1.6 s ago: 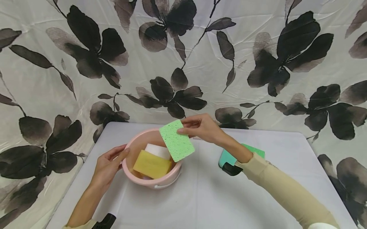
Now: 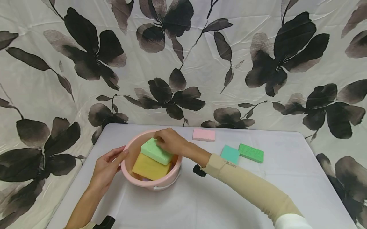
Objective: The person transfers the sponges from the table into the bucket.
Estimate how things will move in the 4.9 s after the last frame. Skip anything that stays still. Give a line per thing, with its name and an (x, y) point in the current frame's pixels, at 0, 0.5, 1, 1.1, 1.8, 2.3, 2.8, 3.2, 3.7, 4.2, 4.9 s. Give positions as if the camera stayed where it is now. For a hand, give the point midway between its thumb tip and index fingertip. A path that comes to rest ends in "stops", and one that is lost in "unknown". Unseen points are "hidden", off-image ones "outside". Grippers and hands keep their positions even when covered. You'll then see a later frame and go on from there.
teal sponge: (229, 156) (229, 156) (229, 156) (229, 156) (229, 156) (229, 156) (229, 156) (229, 156) (223, 157) (224, 163) (217, 158)
right hand: (150, 140) (161, 136) (175, 132) (179, 131) (202, 132) (212, 134) (217, 140) (218, 147) (218, 147) (221, 149) (219, 144)

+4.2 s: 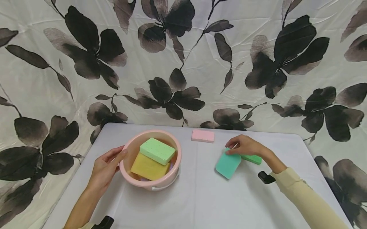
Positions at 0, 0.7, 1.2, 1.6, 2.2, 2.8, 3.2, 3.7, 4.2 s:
teal sponge: (228, 163) (221, 158) (214, 147) (202, 141) (176, 143) (156, 155) (150, 162) stops
right hand: (221, 150) (219, 145) (214, 135) (205, 129) (181, 129) (161, 141) (153, 148) (153, 156) (162, 151)

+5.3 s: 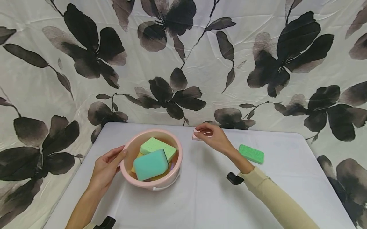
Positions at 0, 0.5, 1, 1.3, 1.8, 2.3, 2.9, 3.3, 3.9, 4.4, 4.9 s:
pink sponge: (200, 135) (200, 135) (200, 135) (200, 135) (200, 135) (203, 137) (204, 141) (204, 138) (200, 131) (189, 131) (174, 135)
right hand: (190, 132) (196, 128) (199, 127) (199, 128) (202, 131) (202, 135) (204, 137) (204, 136) (202, 131) (192, 130) (178, 133)

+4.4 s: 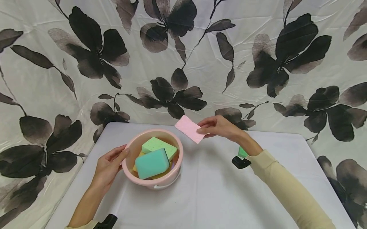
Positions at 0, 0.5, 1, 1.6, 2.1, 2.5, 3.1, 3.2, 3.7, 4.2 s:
pink sponge: (190, 129) (175, 133) (163, 137) (156, 141) (159, 144) stops
right hand: (193, 129) (179, 132) (166, 134) (160, 137) (162, 139) (168, 138) (187, 134) (190, 134) (206, 133) (219, 135)

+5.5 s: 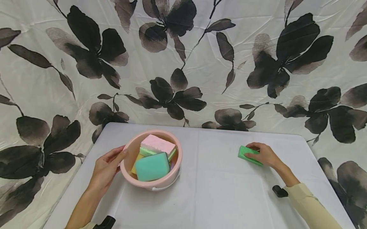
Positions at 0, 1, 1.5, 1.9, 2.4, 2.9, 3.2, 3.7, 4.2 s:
bright green sponge: (251, 155) (247, 158) (241, 153) (236, 148) (227, 144) (215, 142) (206, 141) (188, 142) (169, 147)
right hand: (239, 150) (238, 151) (236, 146) (232, 141) (224, 137) (212, 134) (203, 133) (186, 134) (167, 137)

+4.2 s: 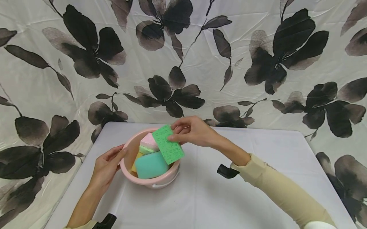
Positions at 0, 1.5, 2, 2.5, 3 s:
bright green sponge: (168, 144) (143, 161) stops
right hand: (166, 135) (129, 153) (131, 156) (149, 144) (170, 139)

